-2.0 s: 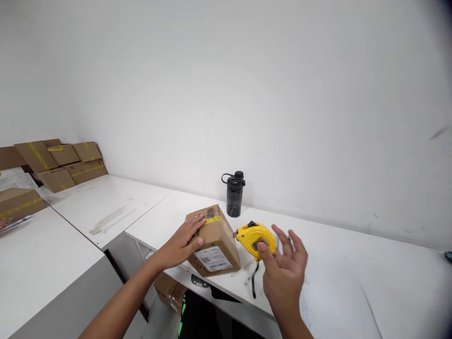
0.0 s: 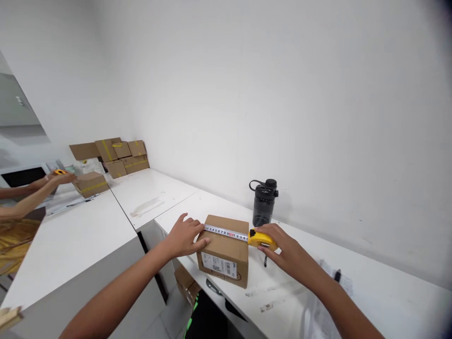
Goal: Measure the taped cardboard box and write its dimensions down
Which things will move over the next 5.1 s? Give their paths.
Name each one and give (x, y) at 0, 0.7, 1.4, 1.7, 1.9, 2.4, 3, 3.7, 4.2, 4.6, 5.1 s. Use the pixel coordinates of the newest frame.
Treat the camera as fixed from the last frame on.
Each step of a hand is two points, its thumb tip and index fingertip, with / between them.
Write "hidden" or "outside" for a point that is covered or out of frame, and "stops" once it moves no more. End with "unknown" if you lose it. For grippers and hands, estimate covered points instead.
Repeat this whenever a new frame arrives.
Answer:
cardboard box with yellow tape: (225, 250) (226, 254) (226, 254) (226, 260) (225, 257) (222, 237) stops
yellow tape measure: (263, 239) (264, 240) (240, 234) (208, 222) (205, 220) (290, 296) (338, 277) (329, 267) (330, 270) (333, 274) (331, 273)
red and black pen: (338, 277) (338, 277) (338, 277) (338, 277) (338, 277) (338, 277) (393, 308) (412, 333) (401, 335) (402, 333) (407, 338)
left hand: (209, 241)/(205, 236) (215, 249)/(201, 242) (212, 244)/(207, 236) (207, 237)/(204, 228) (204, 233)/(198, 223) (295, 300)/(293, 293) (347, 282)/(338, 279) (343, 279)/(325, 268) (331, 265)/(320, 253) (332, 265)/(335, 254) (329, 264)/(335, 255)
right hand: (262, 246)/(254, 232) (267, 249)/(265, 224) (240, 243)/(241, 232) (208, 230)/(211, 222) (207, 228)/(208, 218) (316, 317)/(292, 291) (402, 301)/(412, 291) (383, 302)/(349, 309) (350, 302)/(361, 333) (353, 301)/(357, 328) (356, 303)/(362, 331)

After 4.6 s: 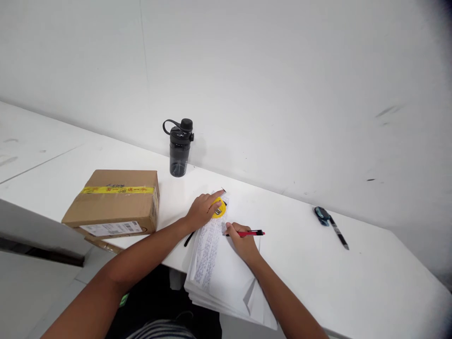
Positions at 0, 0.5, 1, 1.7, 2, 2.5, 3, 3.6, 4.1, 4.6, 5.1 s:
yellow tape measure: (219, 208) (218, 208) (217, 207) (218, 208) (219, 208) (217, 207) (175, 238) (128, 226) (163, 194) (160, 194) (117, 264)
red and black pen: (246, 233) (247, 234) (248, 232) (248, 232) (250, 232) (230, 223) stops
left hand: (219, 202)/(223, 192) (218, 202)/(223, 193) (219, 202)/(220, 196) (218, 201)/(224, 192) (218, 200)/(223, 195) (216, 202)/(220, 193) (162, 228)/(169, 211) (12, 221)/(30, 234) (78, 198)/(82, 206) (68, 187)/(67, 200) (128, 175)/(123, 180)
right hand: (227, 223)/(226, 237) (228, 223)/(228, 237) (229, 223)/(230, 237) (229, 223)/(231, 239) (232, 221)/(233, 236) (250, 215)/(249, 206) (176, 254)/(187, 215) (144, 230)/(142, 207) (162, 192)/(153, 184) (161, 203)/(149, 183) (88, 287)/(86, 265)

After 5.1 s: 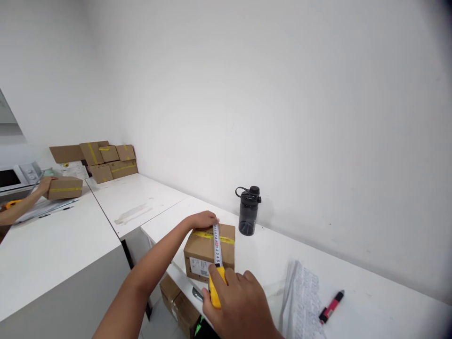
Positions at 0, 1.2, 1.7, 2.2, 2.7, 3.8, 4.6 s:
cardboard box with yellow tape: (210, 251) (210, 251) (210, 251) (198, 242) (213, 261) (215, 257) (219, 262)
yellow tape measure: (216, 285) (216, 268) (227, 251) (250, 231) (196, 222) (240, 242) (201, 228)
left hand: (219, 219)/(214, 222) (223, 223)/(221, 229) (229, 217)/(236, 231) (182, 246)/(187, 226) (192, 235)/(192, 226) (194, 235)/(198, 230) (195, 237)/(198, 231)
right hand: (212, 282)/(210, 267) (208, 288)/(205, 251) (229, 260)/(213, 244) (250, 221)/(254, 214) (193, 229)/(194, 215) (236, 246)/(237, 232) (197, 232)/(199, 221)

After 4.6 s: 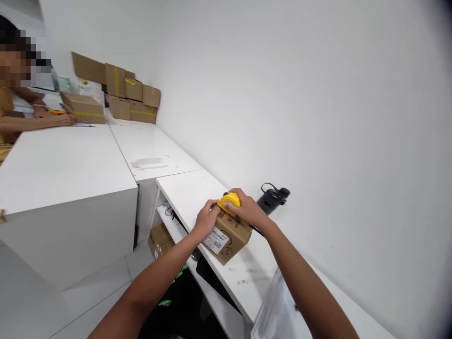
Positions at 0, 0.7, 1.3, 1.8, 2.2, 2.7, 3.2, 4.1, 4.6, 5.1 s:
cardboard box with yellow tape: (226, 234) (243, 212) stops
yellow tape measure: (229, 202) (303, 323) (294, 268) (293, 270) (296, 271) (295, 274) (296, 274) (296, 278) stops
red and black pen: (306, 300) (306, 300) (306, 300) (310, 294) (336, 334) (333, 335) (336, 333) (337, 334) (338, 332) (323, 312)
left hand: (218, 208)/(221, 203) (251, 242)/(243, 213) (301, 267)/(292, 254) (298, 264)/(290, 257) (298, 263)/(296, 255) (297, 262)/(296, 256) (298, 265)/(298, 259) (300, 271)/(302, 266) (302, 287)/(305, 275) (299, 286)/(307, 277)
right hand: (226, 204)/(228, 195) (292, 334)/(324, 306) (351, 330)/(325, 292) (334, 312)/(321, 300) (321, 300)/(306, 311) (311, 301)/(309, 321) (313, 301)/(308, 318) (315, 301)/(311, 321) (315, 301)/(310, 321) (336, 315)/(331, 302)

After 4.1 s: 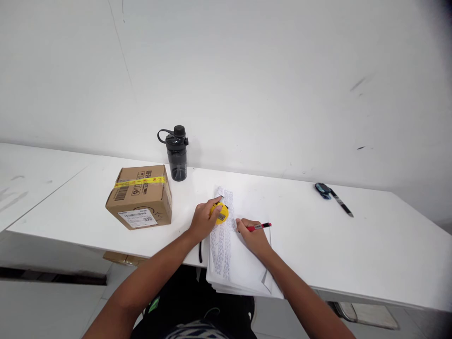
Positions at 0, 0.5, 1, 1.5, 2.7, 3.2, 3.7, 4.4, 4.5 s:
yellow tape measure: (220, 213) (220, 214) (219, 215) (199, 227) (178, 177) (176, 196) (137, 213) (155, 181) (162, 176)
red and black pen: (254, 227) (254, 225) (245, 216) hidden (232, 213) stops
left hand: (219, 207)/(221, 198) (225, 217)/(225, 205) (223, 219)/(225, 207) (196, 233)/(187, 214) (131, 190)/(127, 198) (111, 173)/(103, 185) (156, 166)/(150, 176) (144, 154)/(150, 168) (150, 162)/(157, 176)
right hand: (236, 219)/(240, 233) (236, 218)/(240, 234) (251, 213)/(247, 204) unknown

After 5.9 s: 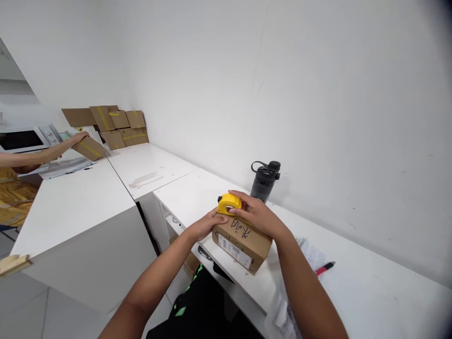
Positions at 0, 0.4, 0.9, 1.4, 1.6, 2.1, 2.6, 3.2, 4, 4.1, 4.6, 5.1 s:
cardboard box with yellow tape: (241, 241) (243, 239) (246, 232) (246, 230) (246, 229) (243, 239) (242, 223) (243, 211) stops
yellow tape measure: (229, 204) (231, 201) (288, 231) (294, 237) (290, 230) (227, 201) (309, 203) (312, 244) (302, 244) (302, 244) (290, 229) (290, 229)
red and black pen: (323, 269) (323, 269) (323, 269) (323, 269) (323, 269) (323, 269) (323, 269) (330, 279) (342, 296) (333, 264) (356, 300) (354, 300)
left hand: (229, 219)/(232, 208) (229, 213)/(227, 199) (228, 213)/(226, 203) (227, 210)/(227, 201) (227, 211)/(226, 202) (224, 211)/(225, 201) (222, 209)/(219, 197) (320, 240)/(308, 228) (307, 242)/(305, 228) (307, 242)/(304, 228) (292, 227)/(290, 215) (293, 229)/(294, 219)
right hand: (233, 208)/(228, 192) (235, 204)/(229, 190) (290, 236)/(282, 216) (301, 244)/(299, 221) (294, 236)/(297, 213) (228, 205)/(225, 189) (300, 214)/(324, 191) (329, 267)/(325, 238) (349, 270)/(336, 261) (343, 269)/(330, 261) (319, 269)/(320, 291) (314, 272)/(327, 300)

